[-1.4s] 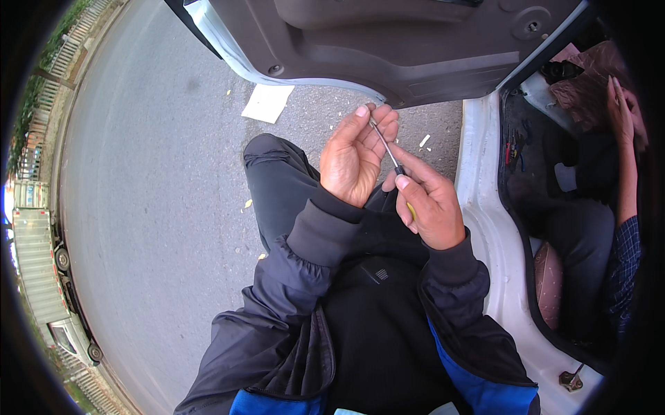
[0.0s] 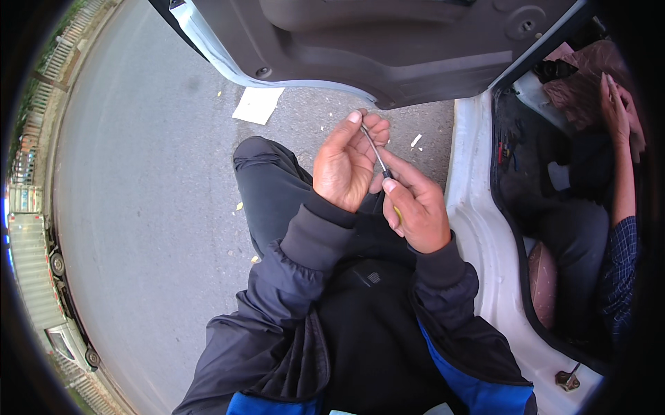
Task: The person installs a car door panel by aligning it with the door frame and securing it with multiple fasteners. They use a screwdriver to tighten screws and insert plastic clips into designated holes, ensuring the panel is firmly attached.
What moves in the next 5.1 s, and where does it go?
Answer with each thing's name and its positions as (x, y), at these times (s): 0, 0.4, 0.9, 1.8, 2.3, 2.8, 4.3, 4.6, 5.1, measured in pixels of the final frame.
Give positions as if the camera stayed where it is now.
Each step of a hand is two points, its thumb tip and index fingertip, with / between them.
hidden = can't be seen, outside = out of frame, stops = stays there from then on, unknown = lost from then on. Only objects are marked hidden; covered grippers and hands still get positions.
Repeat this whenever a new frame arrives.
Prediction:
yellow and black screwdriver: (386, 171) (385, 171) (381, 175) (422, 194) (445, 154) (411, 157) (515, 160) stops
small plastic panel clip: (362, 124) (365, 124) (361, 123) (356, 111) (403, 155) (380, 155) (373, 155) (359, 175) (349, 181)
left hand: (352, 115)/(363, 114) (355, 115)/(367, 114) (355, 120)/(366, 117) (345, 108)/(368, 98) (393, 144)/(408, 149) (370, 146)/(384, 145) (367, 146)/(378, 157) (349, 168)/(351, 187) (343, 173)/(344, 188)
right hand: (389, 181)/(380, 152) (389, 185)/(379, 153) (383, 188)/(377, 157) (397, 196)/(393, 172) (419, 153)/(413, 153) (400, 161)/(405, 148) (388, 159)/(385, 152) (372, 184)/(366, 182) (361, 188)/(354, 185)

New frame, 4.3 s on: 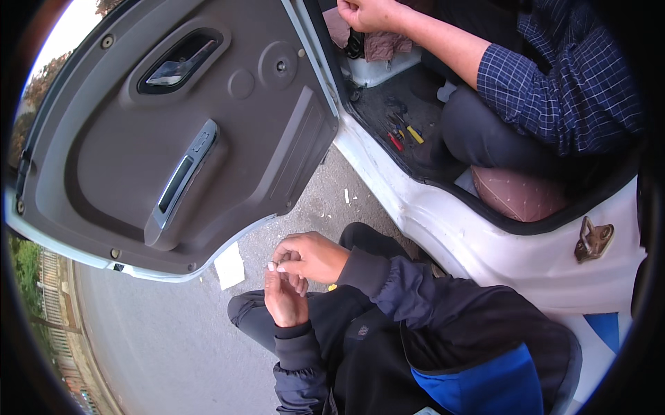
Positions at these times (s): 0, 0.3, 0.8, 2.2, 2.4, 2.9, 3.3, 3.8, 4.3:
small plastic panel clip: (275, 267) (282, 282) (279, 290) (256, 267) (218, 263) (210, 271) (212, 273) (213, 271) (218, 273)
car door with gray-brown panel: (177, 145) (177, 145) (177, 145) (177, 145) (190, 166) (205, 187) (206, 187) (207, 182) (209, 187)
left hand: (270, 263)/(282, 264) (275, 282)/(287, 291) (272, 289)/(283, 295) (143, 274)/(142, 264) (164, 264)/(149, 261) (175, 277)/(154, 273) (177, 281)/(158, 278) (176, 280)/(157, 277) (240, 298)/(254, 288)
right hand: (281, 264)/(279, 260) (290, 283)/(291, 282) (285, 290)/(285, 289) (262, 268)/(261, 264) (221, 266)/(221, 261) (213, 274)/(213, 269) (215, 274)/(218, 269) (215, 275)/(225, 271) (263, 307)/(259, 303)

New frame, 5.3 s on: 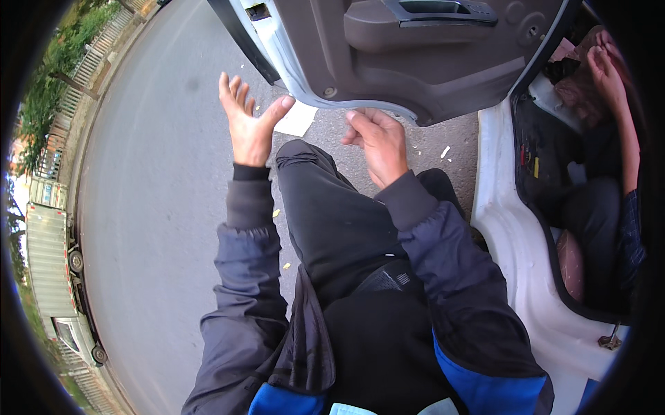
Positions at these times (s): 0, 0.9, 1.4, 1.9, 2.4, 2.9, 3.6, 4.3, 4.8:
red-handled screwdriver: (523, 154) (523, 154) (523, 154) (523, 154) (523, 154) (523, 154) (539, 140) (416, 147) (364, 128)
small plastic panel clip: (347, 111) (335, 100) (336, 101) hidden hidden hidden hidden (330, 92) (330, 92)
car door with gray-brown panel: (420, 28) (430, 24) (436, 27) (403, 8) (392, 19) (374, 25) (383, 15) (420, 19) (423, 18)
left hand: (294, 97)/(234, 76) (323, 84)/(249, 51) (323, 85)/(247, 53) (316, 96)/(241, 63) (294, 112)/(248, 86) (280, 119)/(246, 101) (296, 112)/(248, 85) (327, 104)/(245, 61) (332, 114)/(247, 66)
right hand: (349, 116)/(346, 121) (338, 102)/(340, 108) (339, 102)/(343, 110) (428, 145)/(426, 152) (529, 151)/(530, 152) (529, 156)/(531, 158) (537, 140)/(534, 141) (399, 135)/(403, 134) (342, 115)/(337, 103)

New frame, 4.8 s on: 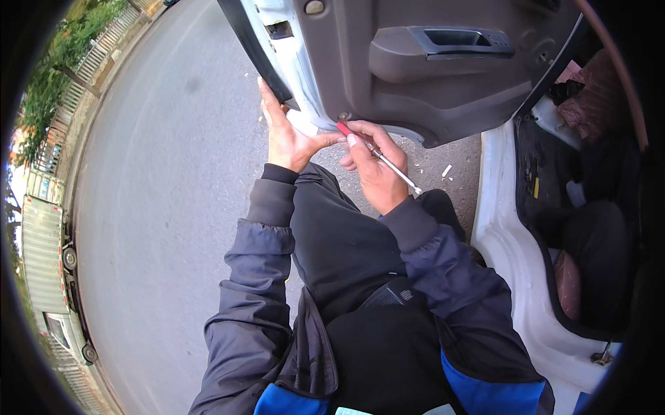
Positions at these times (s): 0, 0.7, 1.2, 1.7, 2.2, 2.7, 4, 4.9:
red-handled screwdriver: (375, 154) (384, 161) (384, 151) (379, 143) (378, 143) (369, 135) (385, 152) (429, 163)
car door with gray-brown panel: (439, 41) (443, 46) (433, 40) (426, 36) (427, 40) (430, 38) (441, 49) (444, 16)
left hand: (342, 135)/(258, 81) (347, 139)/(257, 87) (342, 127)/(258, 74) (329, 102)/(277, 64) (329, 105)/(277, 65) (329, 105)/(276, 67) (340, 122)/(278, 82) (324, 74)/(242, 25)
right hand: (354, 140)/(349, 126) (364, 142)/(353, 135) (363, 132)/(352, 125) (358, 125)/(347, 118) (356, 124)/(347, 118) (348, 116)/(338, 111) (363, 129)/(350, 126) (405, 141)/(389, 124)

